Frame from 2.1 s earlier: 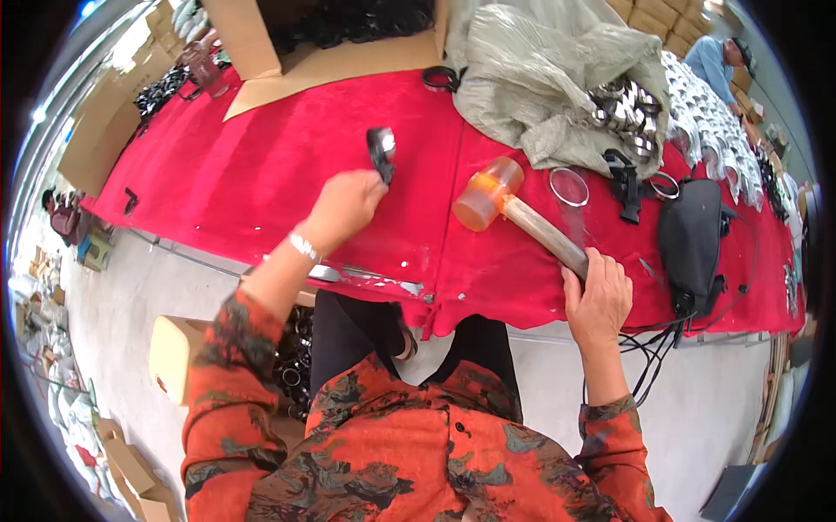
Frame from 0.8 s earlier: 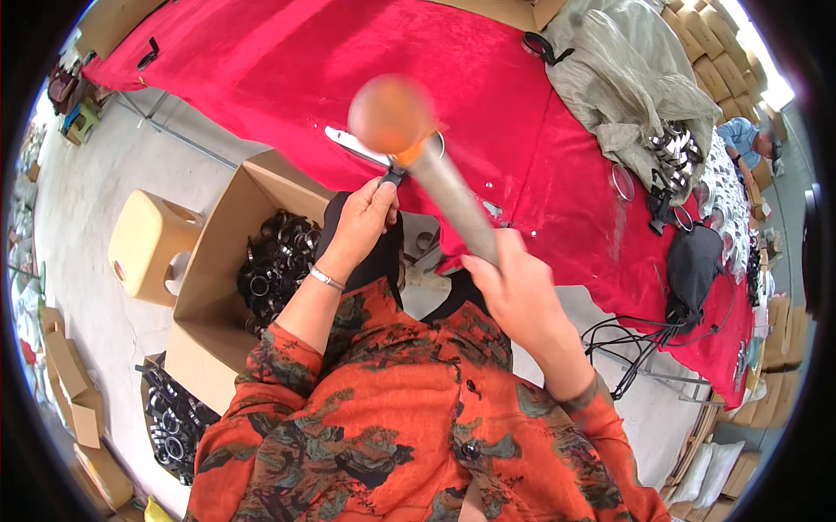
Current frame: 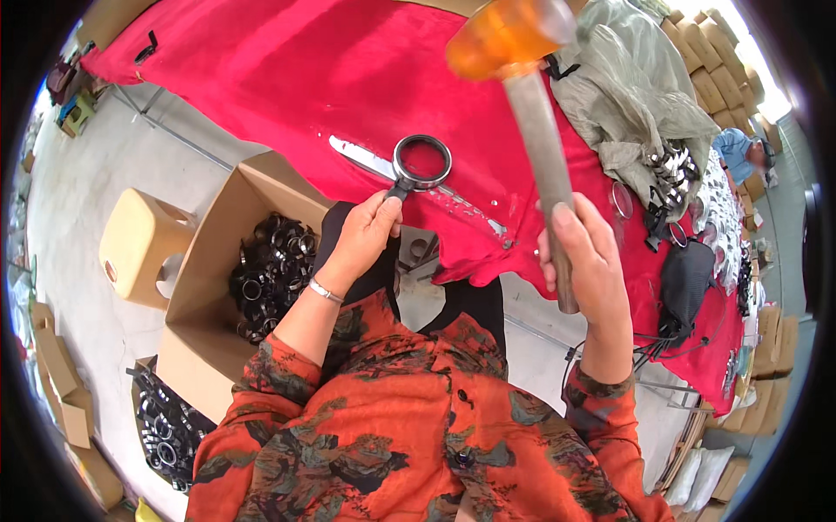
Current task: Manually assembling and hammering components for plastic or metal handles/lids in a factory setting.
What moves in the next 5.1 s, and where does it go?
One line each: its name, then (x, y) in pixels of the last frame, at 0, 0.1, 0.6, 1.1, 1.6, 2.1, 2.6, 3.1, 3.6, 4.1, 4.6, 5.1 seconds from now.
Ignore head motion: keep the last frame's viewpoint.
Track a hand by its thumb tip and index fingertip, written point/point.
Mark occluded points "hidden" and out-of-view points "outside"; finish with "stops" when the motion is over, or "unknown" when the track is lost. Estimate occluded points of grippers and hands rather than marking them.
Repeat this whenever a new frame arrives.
orange-headed mallet with wooden handle: (532, 111) (513, 163) (507, 201) (469, 204) (403, 152) (471, 85) (513, 152) (555, 201) (554, 204) (553, 205) (563, 199) (556, 178)
black ring handle with metal band: (419, 166) (423, 165) (416, 162) (402, 163) (405, 173) (416, 163) (417, 162) hidden hidden hidden hidden hidden
black ring handle with metal band: (555, 67) (555, 67) (555, 67) (555, 67) (555, 67) (555, 67) (555, 67) (555, 67) (555, 67) (538, 65) (488, 89) (435, 117)
left hand: (394, 198)/(398, 221) (397, 197)/(400, 220) (397, 194)/(399, 216) (393, 194)/(396, 217) (395, 198)/(393, 219) (397, 200)/(396, 220) (401, 200)/(399, 220) (241, 261)/(233, 259) (508, 58)/(506, 57) (534, 77)/(533, 65) (487, 111)/(474, 95) (396, 73)/(405, 85)
right hand: (552, 207)/(543, 228) (521, 242)/(519, 257) (513, 271)/(513, 288) (499, 296)/(515, 288) (472, 247)/(496, 231) (509, 192)/(525, 208) (517, 245)/(524, 257) (595, 256)/(613, 247) (593, 257)/(617, 246) (588, 255)/(611, 245) (590, 250)/(611, 245) (571, 243)/(589, 244)

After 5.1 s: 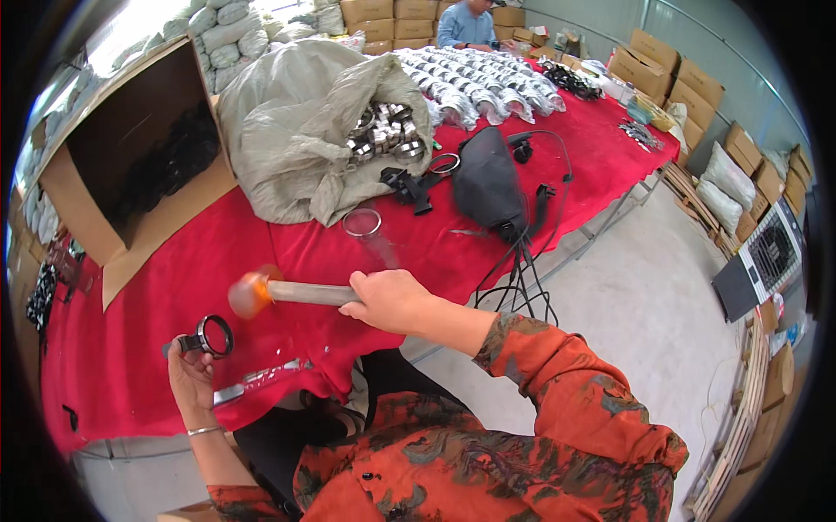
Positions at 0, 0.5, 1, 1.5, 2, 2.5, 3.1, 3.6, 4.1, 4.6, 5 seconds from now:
orange-headed mallet with wooden handle: (287, 292) (280, 343) (275, 345) (283, 358) (207, 386) (209, 316) (275, 345) (289, 361) (233, 357) (200, 344) (225, 303)
black ring handle with metal band: (212, 337) (214, 364) (227, 380) (232, 376) (233, 377) (233, 372) (230, 372) (231, 374) (230, 374) (234, 370) (236, 369)
left hand: (172, 340)/(184, 337) (182, 396)/(187, 389) (236, 411)/(252, 413) (241, 410)/(262, 413) (241, 404)/(262, 409) (244, 406)/(263, 411) (240, 403)/(261, 408) (241, 403)/(263, 409) (244, 404)/(264, 409) stops
right hand: (347, 309)/(363, 290) (318, 373)/(325, 391) (314, 376)/(324, 388) (347, 395)/(347, 377) (271, 407)/(269, 384) (257, 347)/(281, 347) (325, 390)/(343, 388) (346, 398)/(360, 387) (294, 390)/(310, 380) (262, 390)/(281, 371) (276, 353)/(298, 353)

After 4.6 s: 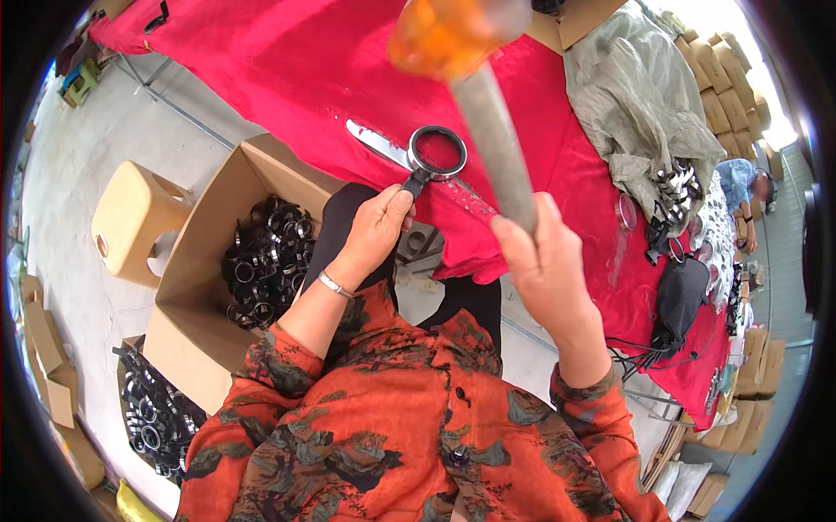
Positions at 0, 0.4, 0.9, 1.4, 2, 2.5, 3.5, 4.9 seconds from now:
orange-headed mallet with wooden handle: (483, 111) (564, 130) (456, 209) (656, 265) (673, 301) (700, 281) (687, 253) (693, 247)
black ring handle with metal band: (435, 157) (434, 158) (423, 149) (249, 216) hidden hidden hidden hidden
left hand: (407, 192)/(411, 213) (409, 196)/(409, 218) (389, 190)/(394, 214) (253, 230)/(248, 236) (386, 148)/(389, 132) (435, 140)/(436, 123) (437, 143)/(434, 123) (454, 145)/(449, 126)
right hand: (492, 222)/(518, 229) (542, 217)/(542, 236) (475, 284)/(497, 274) (594, 282)/(582, 281) (627, 311)/(613, 310) (652, 294)/(645, 301) (659, 259)/(664, 259) (606, 226)/(615, 219)

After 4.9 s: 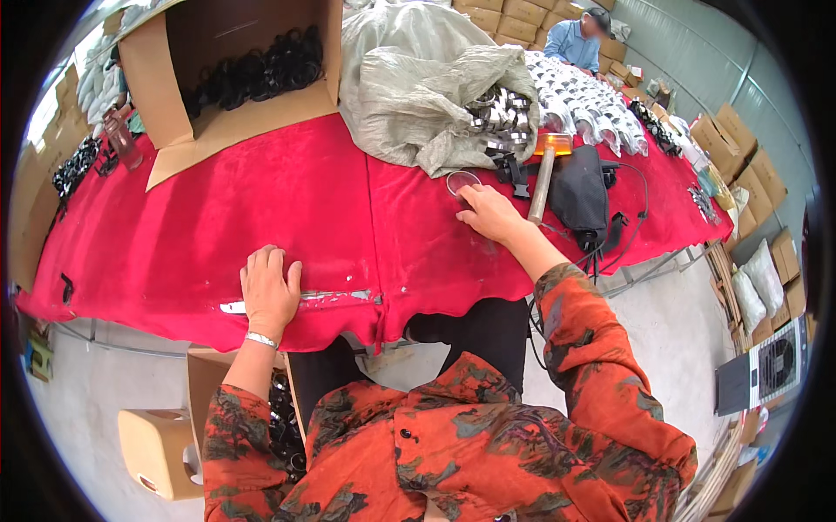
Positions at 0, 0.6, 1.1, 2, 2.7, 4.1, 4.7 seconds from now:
thin silver metal ring: (462, 184) (487, 136) hidden hidden hidden hidden hidden
large open cardboard box: (235, 72) (235, 72) (235, 72) (227, 52) (244, 40) (249, 27) (242, 36)
left hand: (295, 266)/(282, 256) (302, 269)/(286, 257) (314, 276)/(291, 248) (252, 187)/(256, 194) (250, 146)/(260, 147) (173, 44)/(180, 58) (189, 40)/(191, 52)
right hand: (461, 213)/(464, 201) (495, 144)/(491, 130) (372, 158)/(368, 143) outside outside outside outside

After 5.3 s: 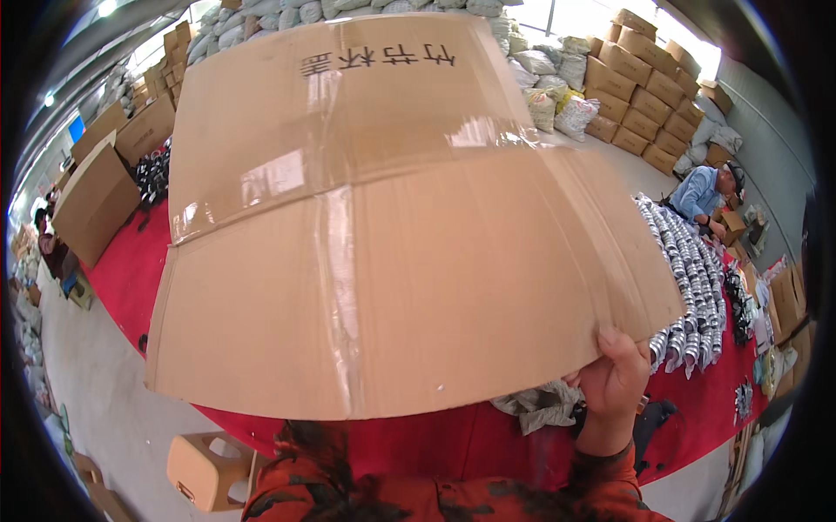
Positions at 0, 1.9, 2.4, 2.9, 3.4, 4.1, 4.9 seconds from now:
large open cardboard box: (379, 209) (418, 265) (517, 253) (590, 237) (599, 196) (579, 205) (525, 104)
left hand: (326, 290)/(325, 249) (340, 396)/(374, 393) (344, 274)/(369, 281) (353, 216)/(385, 210) (341, 85)/(380, 72) (401, 93)/(408, 96) (358, 13)/(455, 30)

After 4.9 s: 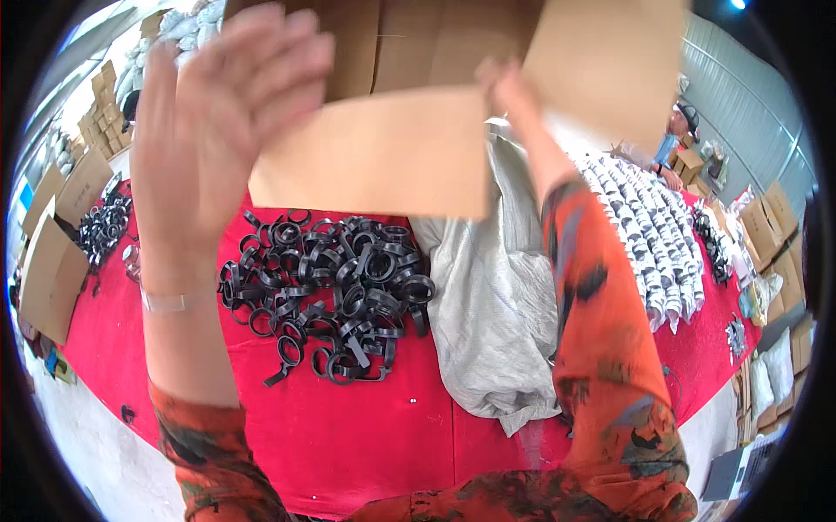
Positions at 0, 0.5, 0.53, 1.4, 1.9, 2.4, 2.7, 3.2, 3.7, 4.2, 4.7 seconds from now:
large open cardboard box: (444, 78) (401, 114) stops
pile of black plastic ring handles: (329, 290) (329, 290) (329, 290) (329, 290) (329, 295) (343, 339) (341, 332) (360, 350) (370, 371) (355, 364) (355, 364)
left hand: (155, 45)/(282, 13) (292, 371)/(294, 369) (287, 372)/(289, 370) (229, 329)/(217, 320) (248, 257)/(255, 262) (308, 348)/(306, 325) (287, 220)/(282, 225) (305, 238)/(309, 236) (349, 292)/(347, 290) (253, 279)/(249, 283) (152, 389)/(136, 384)
right hand: (474, 68)/(507, 64) (454, 293)/(451, 272) (454, 300)/(452, 279) (451, 285)/(455, 271) (383, 226)/(392, 219) (388, 288)/(396, 283) (416, 280)/(420, 261) (409, 300)/(405, 273) (438, 319)/(428, 300) (495, 357)/(493, 352) (540, 327)/(537, 326)

